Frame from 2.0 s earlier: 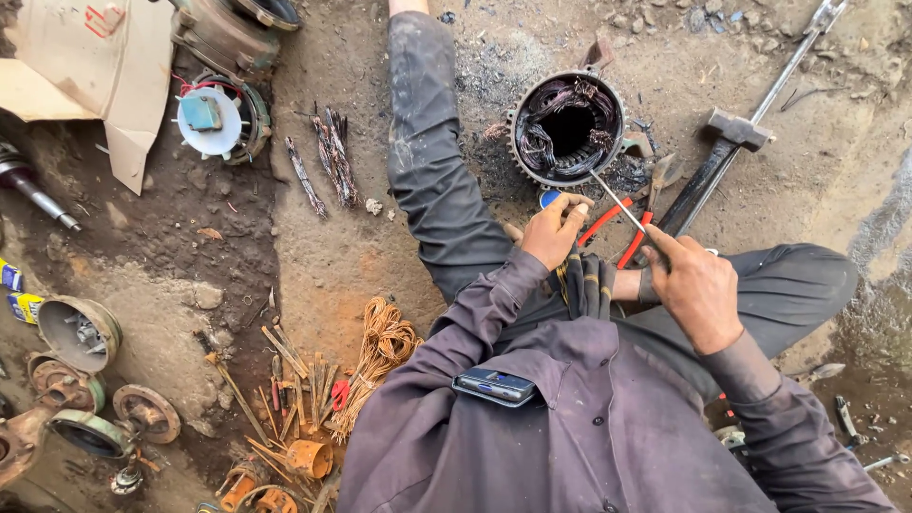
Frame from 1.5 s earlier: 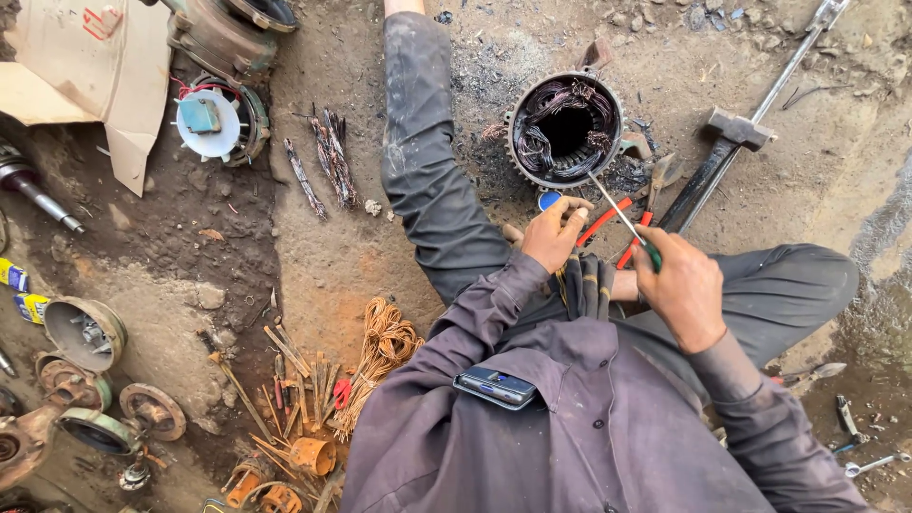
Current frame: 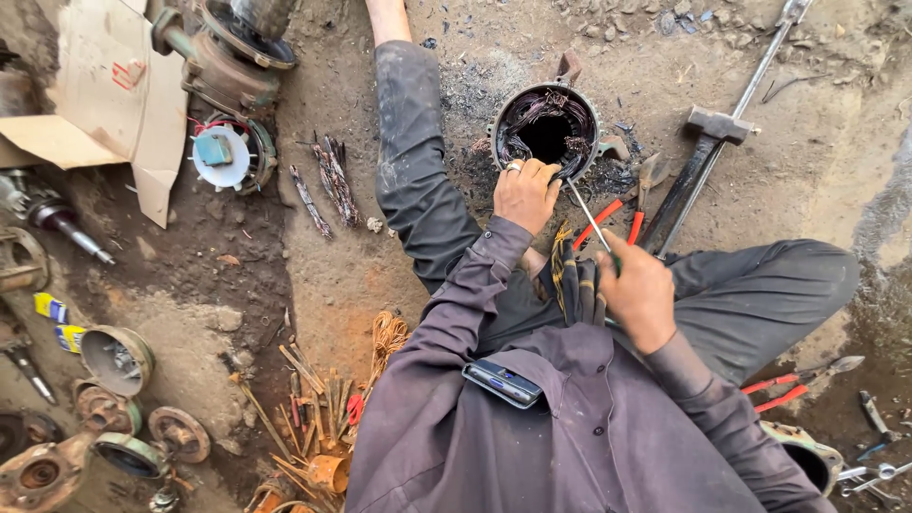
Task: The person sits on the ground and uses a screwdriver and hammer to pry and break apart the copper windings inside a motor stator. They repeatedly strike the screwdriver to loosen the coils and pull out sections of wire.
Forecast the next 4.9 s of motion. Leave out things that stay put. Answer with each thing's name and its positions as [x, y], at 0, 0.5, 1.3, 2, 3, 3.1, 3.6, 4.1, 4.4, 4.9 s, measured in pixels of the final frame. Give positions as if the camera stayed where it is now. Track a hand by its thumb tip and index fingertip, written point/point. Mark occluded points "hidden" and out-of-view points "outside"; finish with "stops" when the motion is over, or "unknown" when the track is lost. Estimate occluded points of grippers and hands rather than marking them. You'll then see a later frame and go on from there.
green-handled screwdriver: [597, 229] [586, 222] [592, 227] [577, 223] [569, 212] [573, 220] [571, 225] [569, 232] [571, 209] [551, 217]
left hand: [560, 181]/[557, 166] [558, 180]/[554, 169] [514, 170]/[519, 155] [505, 182]/[509, 169] [525, 201]/[526, 186] [545, 218]/[545, 197] [555, 243]/[573, 216] [554, 242]/[573, 223] [559, 236]/[578, 211] [535, 252]/[539, 236]
right hand: [601, 256]/[605, 230] [589, 261]/[595, 232] [597, 262]/[602, 233] [581, 245]/[581, 220] [584, 233]/[580, 224] [572, 235]/[575, 218] [576, 242]/[569, 255] [563, 255]/[577, 255] [568, 234]/[584, 235] [547, 234]/[559, 238]

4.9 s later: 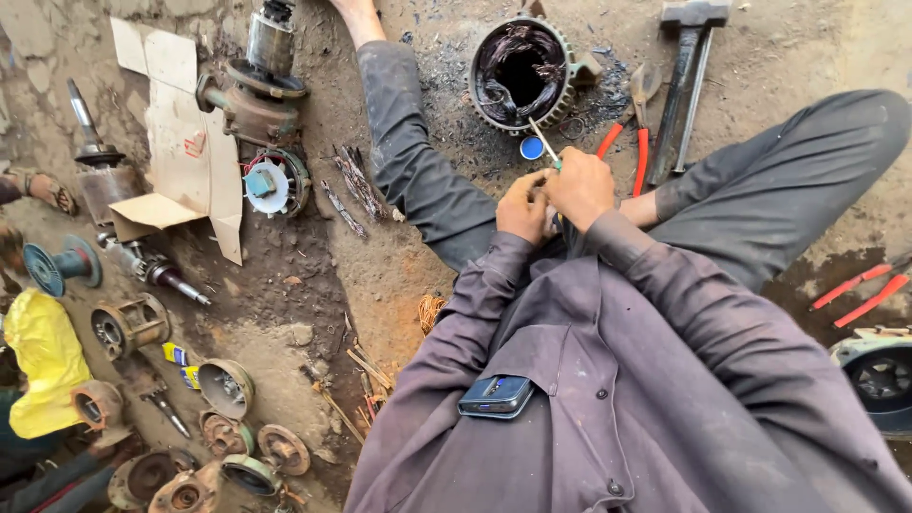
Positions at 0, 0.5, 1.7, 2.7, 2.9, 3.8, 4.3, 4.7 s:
green-handled screwdriver: [550, 152] [548, 141] [524, 125] [565, 165] [557, 163] [566, 162] [565, 142] [559, 126]
left hand: [543, 190]/[543, 174] [502, 167]/[504, 154] [483, 107]/[473, 96] [571, 153]/[584, 166] [564, 152]/[576, 164] [562, 163]/[571, 170] [555, 167]/[568, 166] [557, 177]/[566, 172]
right hand: [550, 170]/[565, 171] [551, 159]/[564, 155] [540, 146]/[548, 162] [567, 190]/[573, 174] [554, 191]/[564, 165] [568, 183]/[577, 165] [566, 155]/[575, 143] [563, 144]/[577, 124]

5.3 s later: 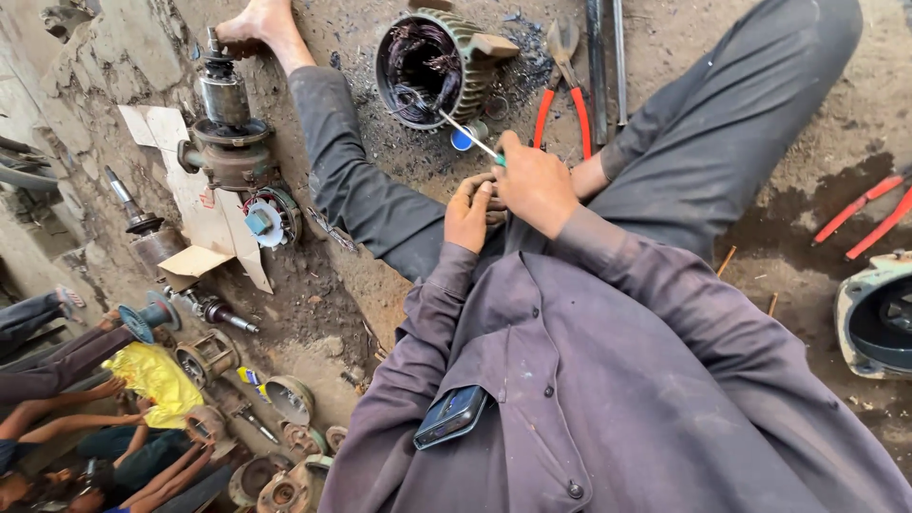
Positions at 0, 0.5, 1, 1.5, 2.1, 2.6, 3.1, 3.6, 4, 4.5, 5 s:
green-handled screwdriver: [482, 145] [476, 137] [467, 109] [485, 115] [483, 110] [502, 118] [521, 115] [489, 84] [467, 68] [485, 68] [512, 69]
motor stator with copper windings: [426, 70] [426, 70] [426, 70] [431, 60] [436, 53] [450, 55] [425, 70] [425, 70] [425, 70] [425, 70] [446, 69]
left hand: [485, 186]/[494, 179] [478, 194]/[484, 187] [467, 183]/[464, 166] [383, 57]/[368, 49] [387, 46]/[393, 39] [390, 47]/[406, 36] [426, 149]/[420, 136] [448, 154]/[444, 138] [450, 162]/[447, 148] [446, 161]/[443, 146] [381, 74]/[385, 63]
right hand: [497, 172]/[509, 153] [484, 155]/[497, 140] [477, 117]/[488, 99] [501, 133]/[512, 140] [488, 135]/[498, 145] [517, 131]/[527, 154] [531, 145]/[552, 143] [511, 102]/[532, 103] [497, 79]/[508, 82] [518, 80]/[526, 80] [528, 89]/[555, 74]

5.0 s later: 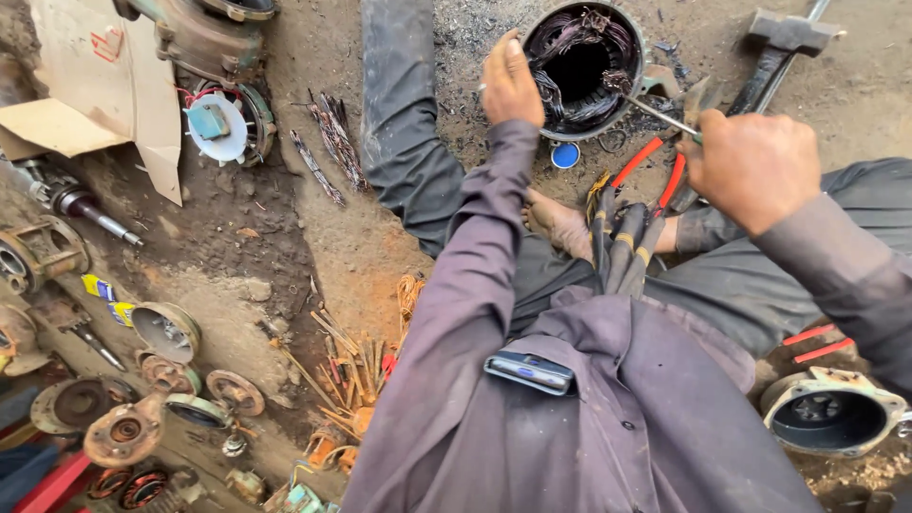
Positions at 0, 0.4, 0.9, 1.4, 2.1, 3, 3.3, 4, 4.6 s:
green-handled screwdriver: [673, 123] [693, 117] [663, 135] [649, 135] [650, 134] [588, 103] [597, 110] [622, 122] [665, 176]
motor stator with copper windings: [579, 71] [582, 65] [573, 66] [565, 70] [553, 62] [556, 64] [560, 68] [569, 56] [569, 66]
left hand: [507, 40]/[507, 23] [500, 30]/[514, 14] [496, 26]/[511, 10] [485, 28]/[497, 13] [470, 24]/[483, 5] [480, 28]/[493, 14] [484, 36]/[497, 22] [494, 19]/[501, 4] [557, 159]/[556, 142]
right hand: [683, 153]/[718, 154] [712, 141]/[743, 133] [665, 163]/[686, 160] [659, 149]/[684, 139] [658, 165]/[673, 160] [590, 128]/[604, 128] [601, 140]/[613, 111] [638, 147]/[655, 132] [666, 207]/[678, 185]

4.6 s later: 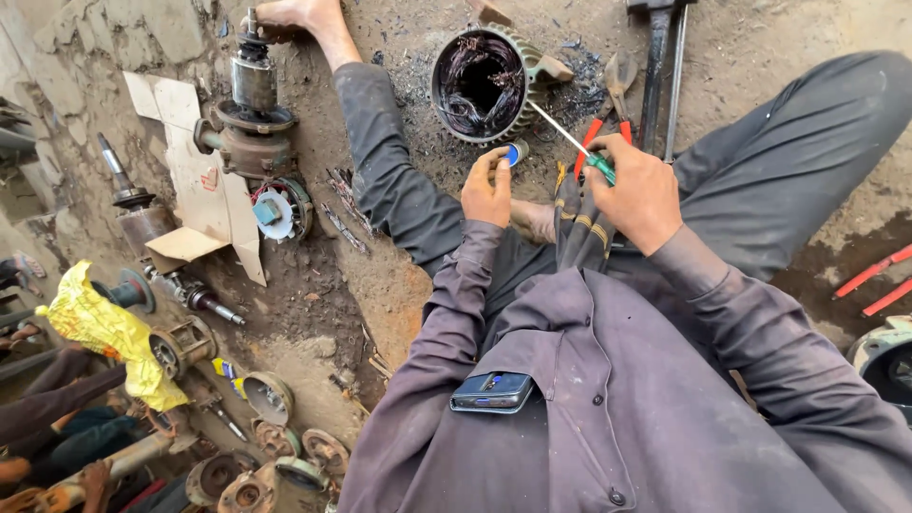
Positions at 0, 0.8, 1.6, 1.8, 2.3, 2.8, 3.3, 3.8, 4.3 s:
green-handled screwdriver: [577, 144] [532, 74] [548, 73] [547, 102] [498, 156] [520, 160] [499, 146] [473, 165] [480, 160]
left hand: [502, 162]/[501, 149] [525, 175]/[520, 159] [514, 177]/[512, 166] [506, 174]/[507, 164] [473, 159]/[492, 167] [515, 162]/[537, 164] [491, 169]/[501, 172] [471, 150]/[482, 173] [442, 157]/[443, 163]
right hand: [589, 170]/[595, 148] [533, 73]/[563, 65] [543, 48]/[581, 39] [568, 100]/[600, 103] [482, 169]/[471, 176] [512, 178]/[506, 181] [483, 176]/[467, 184] [460, 166]/[444, 176] [473, 194]/[484, 205]

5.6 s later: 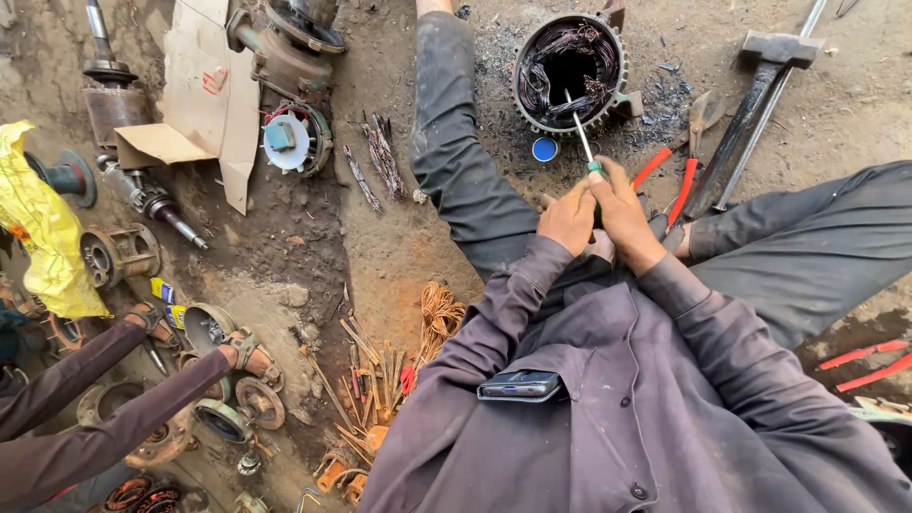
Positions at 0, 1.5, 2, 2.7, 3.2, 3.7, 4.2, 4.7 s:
green-handled screwdriver: [587, 150] [655, 97] [589, 61] [610, 55] [575, 66] [595, 46] [601, 30] [580, 54]
left hand: [592, 193]/[589, 173] [527, 48]/[518, 30] [524, 129]/[527, 115] [544, 126]/[546, 112] [572, 136]/[570, 105] stops
right hand: [594, 177]/[591, 158] [780, 111]/[744, 132] outside/[651, 52] outside/[670, 37] outside/[620, 35] outside/[627, 19] outside outside

